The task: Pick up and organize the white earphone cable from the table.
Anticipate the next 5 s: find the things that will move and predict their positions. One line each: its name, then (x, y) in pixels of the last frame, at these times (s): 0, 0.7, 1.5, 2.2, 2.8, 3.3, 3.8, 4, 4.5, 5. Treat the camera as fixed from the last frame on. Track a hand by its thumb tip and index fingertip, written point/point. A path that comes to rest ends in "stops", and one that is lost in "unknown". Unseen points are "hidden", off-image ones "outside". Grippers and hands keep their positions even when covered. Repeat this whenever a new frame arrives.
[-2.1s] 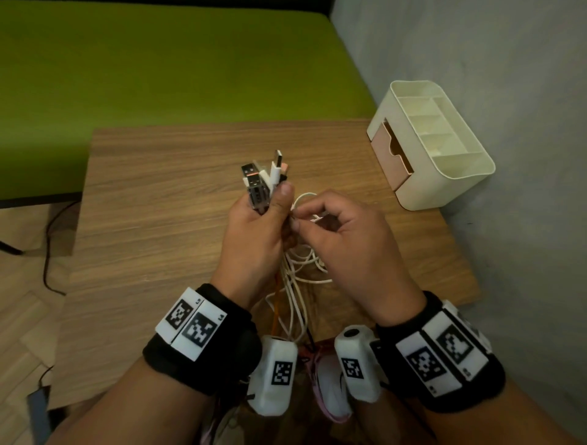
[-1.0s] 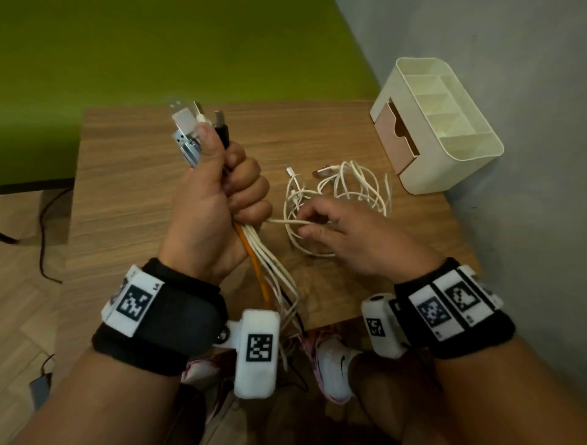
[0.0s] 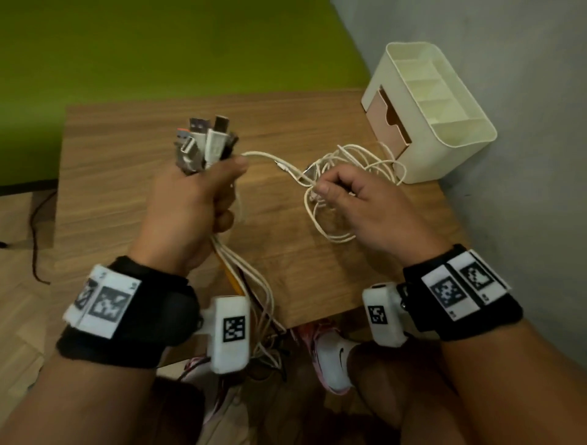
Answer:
bundle of USB cables: (204, 154) (273, 178) (272, 180) (257, 179) (250, 182) (235, 173) (268, 182) (248, 162) (208, 162) (251, 167)
tangled white cable: (344, 184) (322, 210) (322, 205) (309, 207) (318, 203) (312, 208) (316, 212) (315, 208) (320, 199) (321, 192)
left hand: (244, 167)/(234, 161) (293, 183)/(300, 193) (275, 200)/(295, 192) (286, 195)/(280, 197) (282, 215)/(284, 180) (273, 196)/(244, 161) (296, 196)/(293, 181) (278, 172)/(273, 157) (226, 158)/(233, 168) (273, 171)/(272, 197)
right hand: (315, 184)/(313, 194) (302, 183)/(298, 186) (299, 189)/(301, 199) (291, 191)/(291, 202) (307, 189)/(307, 199) (290, 208)/(286, 212) (299, 194)/(294, 199) (300, 195)/(304, 205) (319, 172)/(312, 192) (302, 189)/(312, 209)

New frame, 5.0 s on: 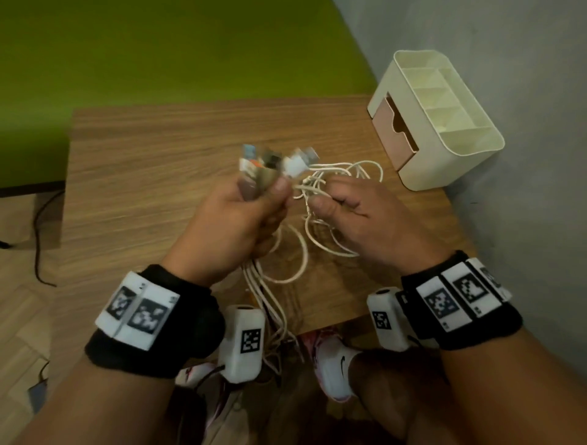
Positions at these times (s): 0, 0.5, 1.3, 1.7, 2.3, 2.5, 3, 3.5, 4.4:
bundle of USB cables: (261, 174) (263, 173) (207, 159) (259, 173) (237, 168) (241, 173) (237, 167) (221, 163) (508, 369)
tangled white cable: (330, 200) (337, 189) (338, 192) (340, 176) (320, 198) (325, 199) (322, 201) (346, 201) (346, 201)
left hand: (283, 178)/(282, 204) (273, 177)/(277, 180) (231, 158)/(236, 182) (263, 176)/(272, 145) (259, 170)/(259, 193) (257, 174)/(265, 181) (257, 168)/(264, 176) (243, 154)/(255, 160) (567, 386)/outside
right hand: (310, 197)/(319, 216) (312, 203)/(315, 210) (313, 195)/(320, 211) (306, 193)/(298, 200) (331, 166)/(327, 174) (341, 165)/(337, 171) (332, 175)/(328, 179) (388, 134)/(383, 149) outside

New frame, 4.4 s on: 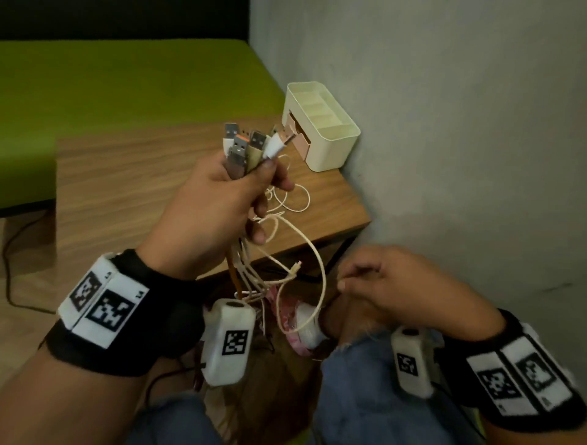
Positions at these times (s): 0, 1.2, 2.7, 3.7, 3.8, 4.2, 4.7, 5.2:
bundle of USB cables: (247, 155) (302, 217) (250, 206) (190, 159) (188, 156) (191, 159) (186, 156) (197, 155)
tangled white cable: (287, 191) (287, 191) (287, 191) (257, 203) (257, 204) (262, 205) (255, 205) (268, 182)
left hand: (271, 163)/(284, 175) (316, 235)/(338, 237) (269, 213)/(276, 228) (202, 161)/(197, 170) (201, 156)/(195, 168) (205, 158)/(197, 170) (201, 157)/(197, 169) (217, 154)/(224, 168)
right hand: (331, 286)/(335, 282) (296, 235)/(298, 172) (252, 209)/(252, 164) (233, 170)/(231, 164) (234, 174)/(232, 165) (242, 179)/(242, 176) (234, 149)/(237, 154) (213, 168)/(214, 171)

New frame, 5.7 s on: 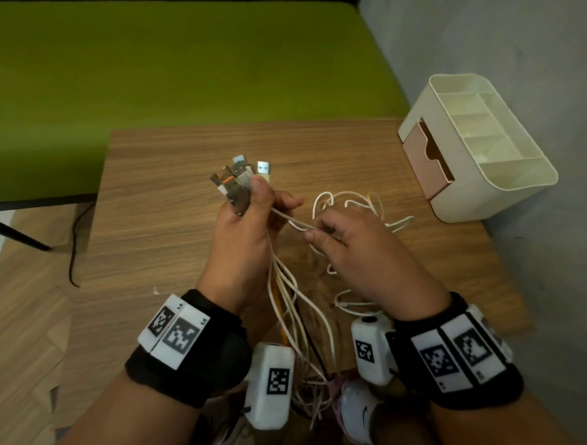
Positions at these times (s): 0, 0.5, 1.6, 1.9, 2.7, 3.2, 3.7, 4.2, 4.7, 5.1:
bundle of USB cables: (238, 186) (206, 178) (260, 202) (281, 207) (264, 202) (305, 165) (269, 181) (224, 161) (252, 182) (297, 192)
tangled white cable: (344, 220) (346, 270) (334, 261) (324, 262) (339, 277) (355, 260) (364, 233) (331, 254) (352, 251) (326, 257)
left hand: (262, 166)/(287, 199) (244, 172)/(232, 188) (271, 206)/(278, 189) (298, 213)/(301, 204) (269, 206)/(279, 202) (326, 173)/(312, 196) (288, 186)/(279, 205) (274, 168)/(268, 188) (261, 184)/(263, 168) (302, 206)/(313, 204)
right hand: (305, 232)/(317, 243) (327, 229)/(321, 221) (323, 205)/(322, 211) (311, 202)/(310, 205) (319, 198)/(309, 196) (335, 178)/(331, 178) (361, 178)/(360, 169) (315, 200)/(316, 210) (334, 183)/(328, 181) (323, 197)/(313, 196)

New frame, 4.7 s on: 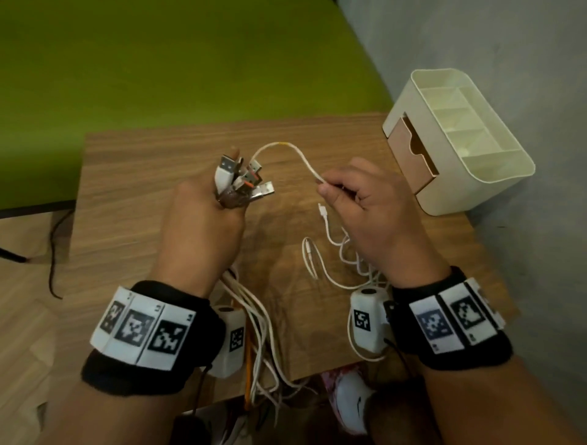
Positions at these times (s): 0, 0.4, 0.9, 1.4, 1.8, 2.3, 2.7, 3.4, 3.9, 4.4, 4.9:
bundle of USB cables: (239, 184) (286, 192) (280, 184) (196, 160) (237, 186) (258, 182) (239, 179) (197, 164) (230, 178) (258, 186) (171, 156)
tangled white cable: (344, 250) (319, 256) (319, 247) (324, 215) (326, 223) (318, 222) (325, 209) (310, 211) (314, 218) (312, 226) (322, 212)
left hand: (249, 186)/(251, 169) (292, 207)/(303, 204) (305, 188)/(309, 196) (238, 155)/(250, 172) (242, 194)/(245, 206) (283, 194)/(289, 201) (264, 190)/(270, 203) (232, 164)/(239, 182) (253, 182)/(262, 193) (275, 199)/(276, 219) (207, 155)/(215, 181)
right hand: (323, 182)/(317, 180) (312, 197)/(303, 196) (320, 175)/(309, 165) (330, 186)/(329, 190) (324, 192)/(314, 184) (322, 197)/(317, 189) (341, 219)/(334, 174) (326, 225)/(311, 218) (320, 196)/(319, 201) (309, 212)/(319, 222) (347, 227)/(355, 225)

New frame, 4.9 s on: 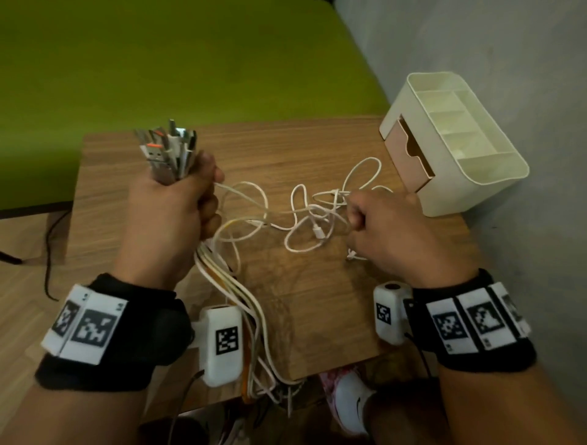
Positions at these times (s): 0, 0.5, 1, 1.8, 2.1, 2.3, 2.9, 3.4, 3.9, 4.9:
bundle of USB cables: (170, 157) (208, 167) (202, 166) (188, 167) (278, 197) (293, 203) (286, 206) (239, 190) (279, 186) outside
tangled white cable: (319, 213) (310, 222) (311, 211) (294, 209) (311, 236) (309, 240) (308, 245) (320, 220) (369, 264) hidden
left hand: (205, 156)/(213, 181) (239, 173)/(242, 191) (239, 165)/(244, 189) (220, 163)/(229, 182) (267, 202)/(281, 210) (290, 213)/(297, 218) (283, 217)/(288, 231) (244, 202)/(249, 221) (314, 188)/(322, 204) unknown
right hand: (344, 227)/(353, 225) (328, 212)/(309, 216) (271, 257)/(275, 238) (300, 199)/(296, 200) (309, 206)/(302, 205) (315, 206)/(309, 206) (311, 197)/(299, 183) (336, 177)/(333, 175) (391, 261)/(388, 257) outside

